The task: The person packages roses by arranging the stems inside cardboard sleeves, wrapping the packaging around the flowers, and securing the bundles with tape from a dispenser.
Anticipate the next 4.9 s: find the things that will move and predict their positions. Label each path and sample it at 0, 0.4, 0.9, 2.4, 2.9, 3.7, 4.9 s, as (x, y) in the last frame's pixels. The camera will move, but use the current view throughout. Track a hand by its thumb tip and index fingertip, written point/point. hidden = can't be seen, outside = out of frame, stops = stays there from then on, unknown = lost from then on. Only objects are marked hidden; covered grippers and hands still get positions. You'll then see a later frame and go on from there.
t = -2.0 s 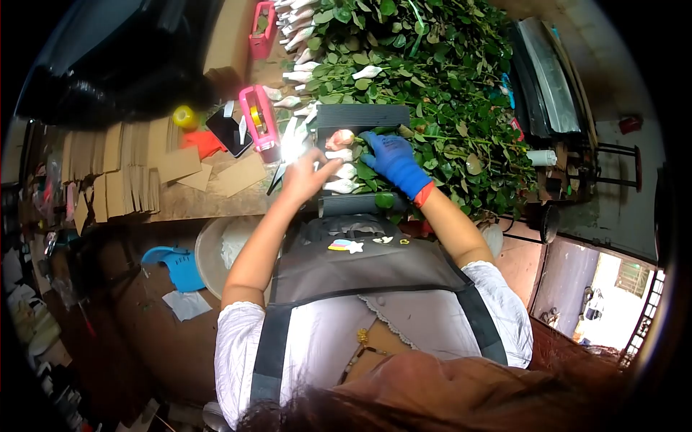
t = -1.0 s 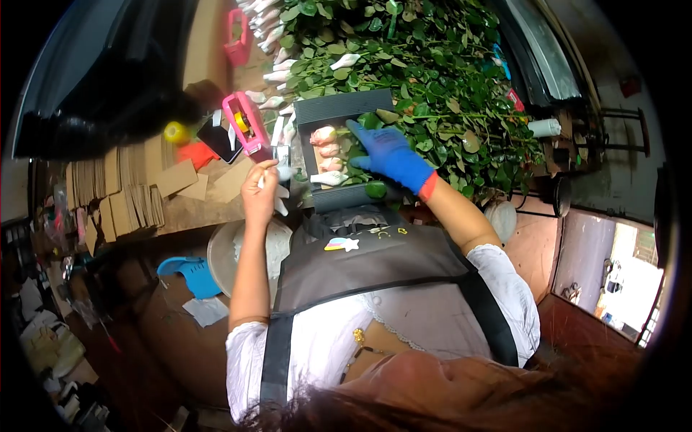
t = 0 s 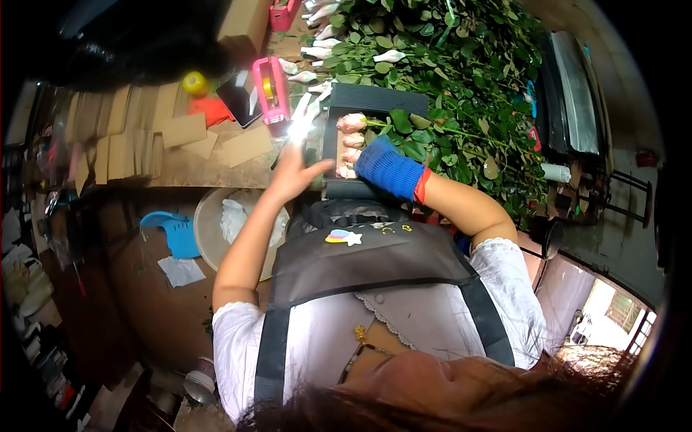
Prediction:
brown cardboard rectangle: (244, 147) (244, 147) (244, 147) (244, 147) (244, 147) (244, 147) (338, 141)
left hand: (330, 163)/(308, 136) (353, 175)/(335, 134) (358, 164)/(343, 133) (355, 148)/(346, 126) (343, 128)/(338, 125) (355, 139)/(347, 129) (332, 145)/(331, 135)
right hand: (353, 164)/(348, 160) (368, 162)/(374, 158) (373, 148)/(379, 146) (364, 138)/(365, 137) (366, 131)/(377, 127) (362, 136)/(359, 118) (357, 151)/(354, 151)

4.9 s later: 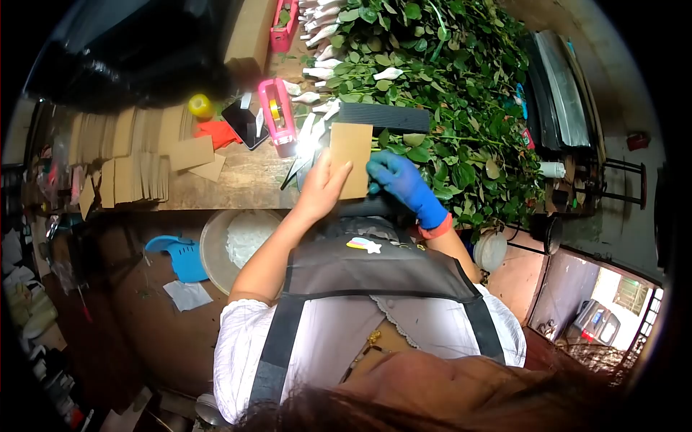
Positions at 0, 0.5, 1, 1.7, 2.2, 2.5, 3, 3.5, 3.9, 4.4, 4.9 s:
black corrugated wrapping sleeve: (378, 149) (378, 149) (394, 156) (380, 156) (383, 154) (384, 154) (373, 160) stops
brown cardboard rectangle: (350, 159) (367, 159) (368, 156) (363, 141) (363, 141) (363, 141) hidden hidden hidden hidden hidden
metal stapler: (299, 163) (299, 163) (299, 163) (299, 163) (299, 163) (299, 163) (299, 163) (302, 161) (314, 163) (328, 169) (317, 197)
left hand: (346, 163)/(343, 153) (371, 188)/(372, 140) (366, 179)/(367, 142) (375, 199)/(379, 181) (373, 197)/(382, 178) (372, 190)/(381, 178) (375, 184)/(380, 175) (314, 178)/(301, 158) (312, 186)/(311, 165) (312, 190)/(309, 175) (306, 196)/(306, 188)
right hand: (369, 168)/(365, 168) (387, 172)/(391, 172) (407, 210)/(408, 182) (385, 152)/(379, 143) (452, 229)/(450, 225) (474, 217)/(477, 202) (381, 159)/(376, 148) (385, 179)/(373, 159) stops

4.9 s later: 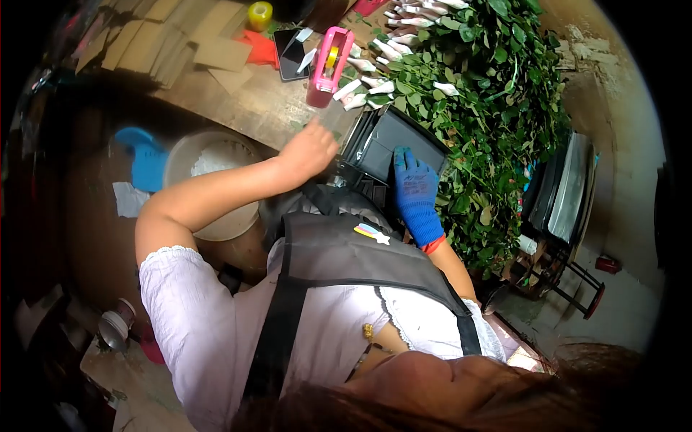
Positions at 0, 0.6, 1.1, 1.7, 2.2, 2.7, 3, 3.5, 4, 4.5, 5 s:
metal stapler: (333, 158) hidden hidden (442, 178) (472, 192) (431, 204) (448, 213) (335, 129) (320, 122) stops
strip of clear tape: hidden hidden hidden hidden hidden hidden hidden hidden (324, 68) (325, 87) (335, 105)
left hand: (323, 151)/(326, 144) (347, 100)/(349, 95) (359, 87)/(368, 86) (408, 188)/(430, 151) (403, 187)/(428, 158) (405, 186)/(429, 158) (413, 204)/(422, 171) (320, 145)/(331, 109) (331, 68)/(319, 79) (330, 99)/(316, 101) (334, 118)/(327, 135)
right hand: (404, 175)/(401, 148) (404, 174)/(402, 149) (400, 177)/(404, 159) (425, 194)/(457, 174) (453, 209)/(462, 199) (420, 217)/(435, 210) (433, 222)/(451, 208) (443, 194)/(454, 183) (434, 205)/(447, 187) (448, 212)/(462, 191) (427, 194)/(436, 170)

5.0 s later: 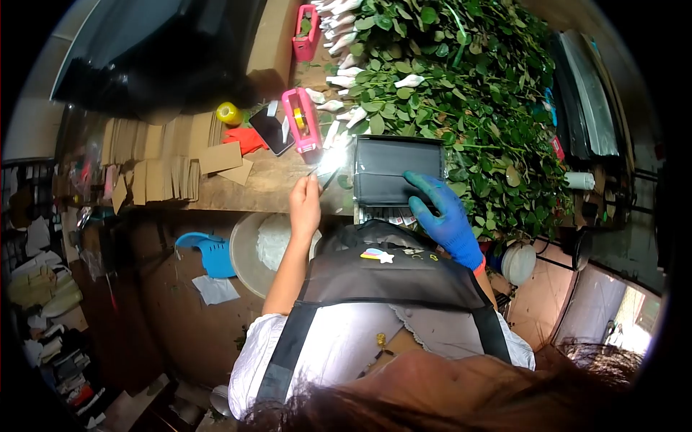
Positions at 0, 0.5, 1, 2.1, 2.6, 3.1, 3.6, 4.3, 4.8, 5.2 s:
strip of clear tape: (309, 164) (311, 176) (308, 182) (313, 190) (329, 156) (372, 161) (368, 179) hidden hidden hidden
strip of clear tape: hidden hidden hidden hidden hidden hidden hidden (308, 149) (307, 156) (306, 174)
left hand: (313, 176)/(317, 191) (318, 193)/(320, 206) (317, 193)/(319, 205) (326, 220)/(322, 227) (323, 185)/(325, 195) (377, 171)/(362, 180) (363, 198)/(339, 210) (315, 161)/(304, 160) (317, 166)/(318, 170) (313, 194)/(310, 192)
right hand: (415, 203)/(413, 177) (366, 203)/(357, 179) (315, 179)/(303, 160) (309, 165)/(300, 150) (339, 159)/(331, 129) (396, 179)/(393, 155) (387, 177)/(375, 157) (375, 195)/(368, 174) (372, 198)/(367, 175) (338, 210)/(328, 187)

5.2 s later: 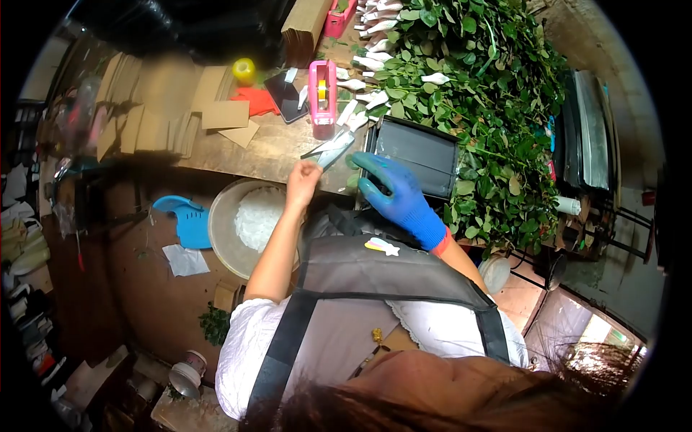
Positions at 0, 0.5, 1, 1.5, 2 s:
strip of clear tape: (318, 146) (321, 131) (320, 110) (321, 93) (319, 105)
left hand: (322, 168)/(318, 165) (324, 143)/(317, 138) (325, 117)/(325, 114) (320, 93)/(329, 94) (322, 108)/(318, 123)
right hand: (364, 183)/(359, 157) (348, 178)/(343, 155) (347, 166)/(341, 145) (325, 126)/(331, 109) (321, 144)/(325, 157)

